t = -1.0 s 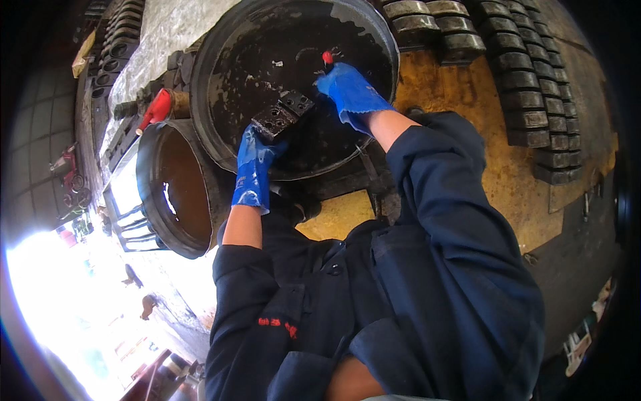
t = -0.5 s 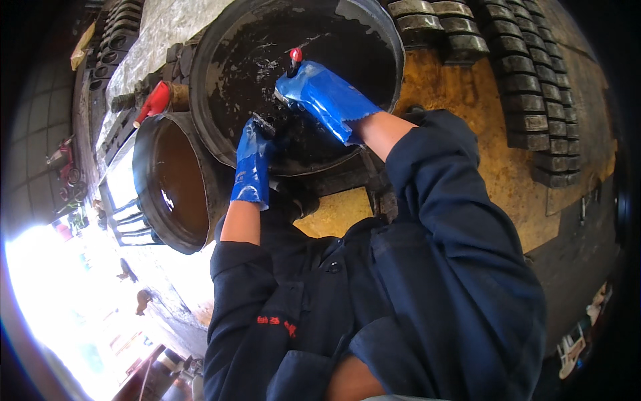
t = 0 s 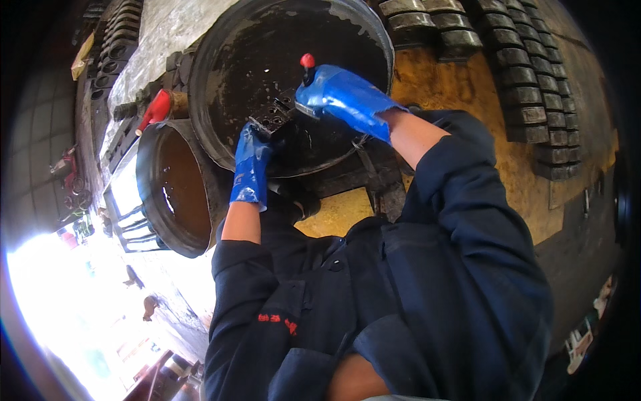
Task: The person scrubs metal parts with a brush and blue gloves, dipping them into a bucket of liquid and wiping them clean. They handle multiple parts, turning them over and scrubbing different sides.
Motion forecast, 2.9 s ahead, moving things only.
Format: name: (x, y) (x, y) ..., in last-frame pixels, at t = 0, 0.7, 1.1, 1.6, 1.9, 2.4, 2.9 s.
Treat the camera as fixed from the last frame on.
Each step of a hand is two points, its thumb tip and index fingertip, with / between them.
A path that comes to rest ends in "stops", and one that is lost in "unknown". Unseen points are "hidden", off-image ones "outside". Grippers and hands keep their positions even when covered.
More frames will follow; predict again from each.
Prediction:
dark metal block with holes: (276, 118) (284, 106) (288, 105) (299, 96) (293, 114) (286, 103) (286, 95)
brush with red-tipped black handle: (309, 72) (331, 60) (338, 63) (342, 35) stops
left hand: (285, 139)/(270, 117) (286, 139)/(272, 116) (286, 138)/(271, 116) (307, 104)/(293, 96) (301, 102)/(294, 98) (279, 117)/(268, 118) (280, 103)/(289, 103)
right hand: (310, 97)/(317, 101) (315, 72)/(321, 80) (323, 74)/(332, 74) (317, 87)/(318, 84) (311, 116)/(316, 114) (290, 144)/(289, 145) (284, 123)/(287, 119)

